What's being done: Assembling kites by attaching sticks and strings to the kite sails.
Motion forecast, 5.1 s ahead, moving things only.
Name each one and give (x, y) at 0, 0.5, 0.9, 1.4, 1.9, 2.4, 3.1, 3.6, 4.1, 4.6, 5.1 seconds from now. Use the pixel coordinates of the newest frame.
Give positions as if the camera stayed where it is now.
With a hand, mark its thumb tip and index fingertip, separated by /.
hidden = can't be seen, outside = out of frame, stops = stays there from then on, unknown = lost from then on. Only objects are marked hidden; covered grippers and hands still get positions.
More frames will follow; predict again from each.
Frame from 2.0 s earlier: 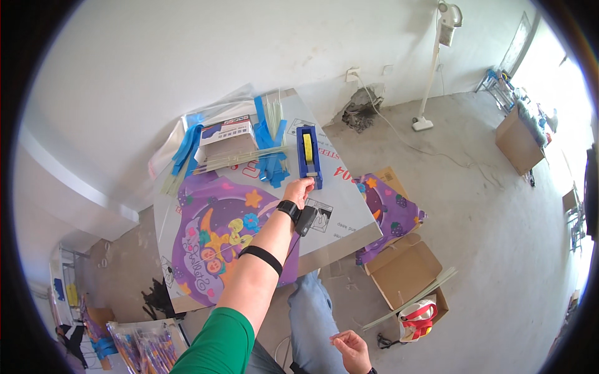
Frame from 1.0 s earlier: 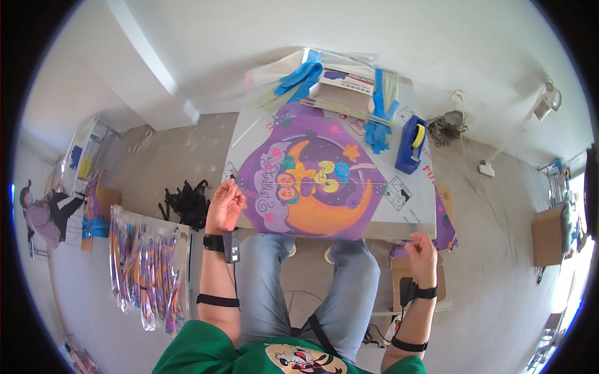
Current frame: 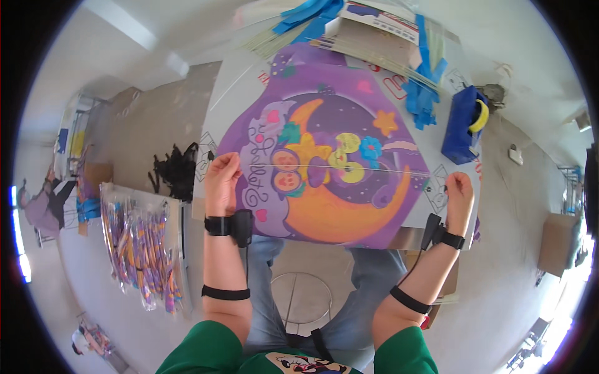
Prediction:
left hand: (234, 157)/(233, 153) (237, 159)/(234, 156) (244, 161)/(242, 159) (241, 163)/(240, 163) (242, 164)/(240, 163) (244, 162)/(242, 162) (237, 165)/(235, 164) stops
right hand: (449, 177)/(449, 178) (445, 173)/(444, 171) (445, 175)/(446, 171) (442, 172)/(443, 169) (441, 172)/(443, 169) (442, 171)/(443, 169) (437, 172)/(440, 169) (437, 173)/(440, 170) unknown

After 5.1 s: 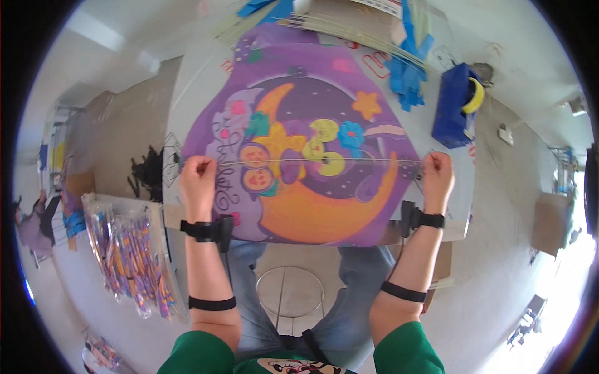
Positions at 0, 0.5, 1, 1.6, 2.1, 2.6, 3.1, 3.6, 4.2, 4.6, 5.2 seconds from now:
purple cartoon kite sail: (314, 152) (314, 152) (314, 152) (314, 152) (314, 152) (314, 152) (315, 152) (314, 165) outside hidden outside
thin kite spine stick: (326, 161) (326, 161) (326, 161) (326, 161) (326, 161) (326, 161) (326, 160) (322, 160) outside hidden outside
left hand: (211, 162)/(207, 162) (212, 162)/(208, 161) (213, 162)/(206, 161) (213, 162)/(207, 161) (217, 163)/(206, 162) (208, 164)/(201, 163) (202, 158)/(197, 156) (221, 142)/(218, 133) (457, 302)/(559, 258) unknown
right hand: (429, 158)/(432, 156) (428, 159)/(431, 156) (422, 161)/(429, 157) (420, 161)/(429, 156) (420, 161)/(429, 155) (420, 161)/(429, 155) (418, 161)/(427, 156) (451, 146)/(468, 138) unknown

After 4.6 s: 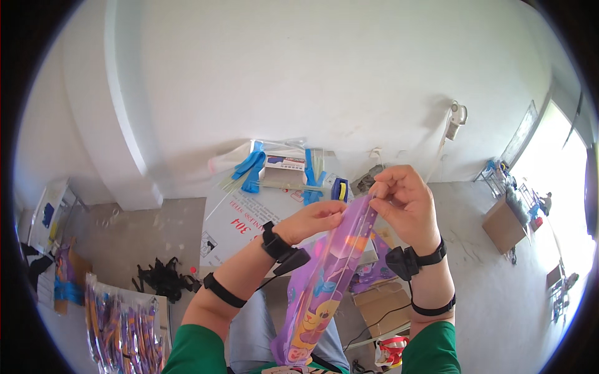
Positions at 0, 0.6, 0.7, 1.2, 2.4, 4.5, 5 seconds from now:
purple cartoon kite sail: (323, 285) (335, 284) (339, 279) (300, 193) (251, 227) stops
thin kite spine stick: (335, 280) (352, 283) (358, 283) (316, 201) (255, 230) stops
left hand: (339, 219)/(351, 212) (295, 245)/(296, 241) (290, 243)/(290, 241) (263, 132)/(264, 130) (215, 261)/(217, 258) (270, 273)/(266, 259) (268, 274)/(266, 258)
right hand: (373, 202)/(378, 179) (397, 197)/(403, 175) (402, 196)/(407, 176) (373, 151)/(373, 142) (284, 291)/(277, 281) (276, 281)/(276, 278) (275, 279)/(275, 277)

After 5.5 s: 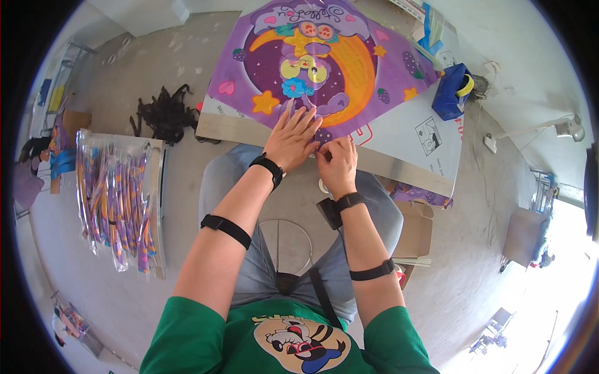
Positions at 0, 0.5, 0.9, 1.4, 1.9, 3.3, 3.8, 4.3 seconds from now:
short clear tape piece: hidden hidden hidden hidden (456, 112) (313, 154) stops
left hand: (316, 144)/(319, 118) (317, 155)/(318, 118) (309, 153)/(316, 116) (293, 119)/(291, 96) (294, 118)/(289, 97) (299, 118)/(300, 100) (300, 118)/(301, 103) (314, 132)/(307, 104)
right hand: (322, 155)/(324, 153) (324, 156)/(326, 150) (323, 152)/(324, 147) (451, 119)/(452, 119) (453, 105)/(450, 107) (324, 154)/(321, 157) (312, 157)/(309, 162) (313, 157)/(309, 162)

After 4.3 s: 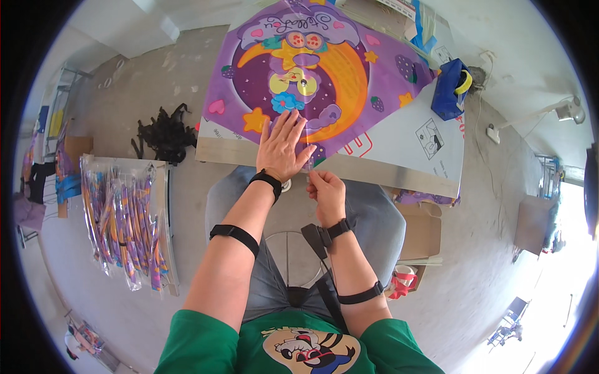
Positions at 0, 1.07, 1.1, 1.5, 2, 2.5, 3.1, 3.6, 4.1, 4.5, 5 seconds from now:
purple cartoon kite sail: (297, 77) (297, 77) (297, 77) (295, 80) (299, 84) (298, 85) (298, 86) (297, 89) (297, 89) (297, 103) (248, 169)
thin kite spine stick: (304, 82) (304, 82) (304, 82) (302, 86) (306, 90) (305, 91) (305, 91) (304, 94) (305, 95) (303, 113) hidden
left hand: (311, 146)/(302, 119) (317, 161)/(310, 123) (317, 161)/(310, 123) (314, 171)/(311, 127) (299, 170)/(299, 180) (305, 173)/(303, 180) (303, 172)/(300, 179) (302, 174)/(299, 182) (303, 175)/(300, 181) (253, 157)/(264, 149) (216, 232)/(220, 211)
right hand: (312, 172)/(310, 176) (312, 176)/(309, 177) (312, 177)/(309, 177) (310, 180)/(311, 179) (310, 185)/(311, 182) (310, 185)/(314, 178) (310, 187)/(306, 188) (310, 185)/(306, 186) (311, 176)/(308, 180) (319, 196)/(316, 202) (351, 187)/(359, 172)

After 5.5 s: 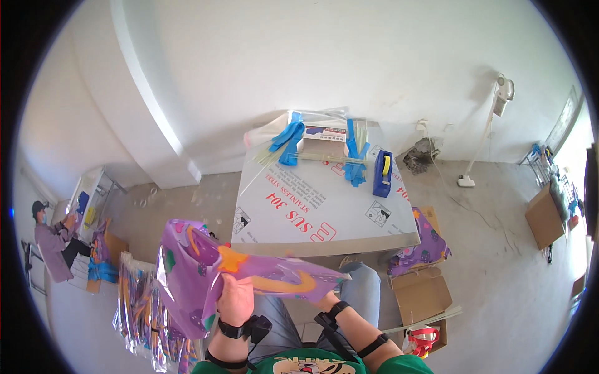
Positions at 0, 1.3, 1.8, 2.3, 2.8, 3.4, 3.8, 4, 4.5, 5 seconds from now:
purple cartoon kite sail: (225, 271) (292, 208) (311, 205) stops
thin kite spine stick: hidden (290, 203) hidden hidden hidden (298, 186) stops
thin pale stick with connector: hidden hidden hidden hidden (327, 154) (322, 190) (319, 211) (320, 212) (315, 215) (334, 203)
thin pale stick with connector: hidden hidden hidden hidden hidden (313, 190) (312, 209) (312, 210) (312, 218) (321, 221)
left hand: (217, 276)/(227, 251) (290, 175)/(289, 177) (322, 164)/(324, 161) (320, 158)/(320, 159) (320, 152)/(322, 152) (318, 193)/(319, 190) (307, 211)/(309, 209) (305, 211)/(307, 210) (302, 209)/(302, 208) (313, 212)/(311, 205)
right hand: (297, 292)/(297, 276) (355, 205)/(358, 202) (361, 203)/(361, 201) (361, 202)/(360, 200) (360, 202)/(359, 200) (361, 202)/(359, 203) (344, 221)/(346, 217) (342, 218)/(345, 213) (357, 219)/(356, 217) (374, 217)/(375, 216)

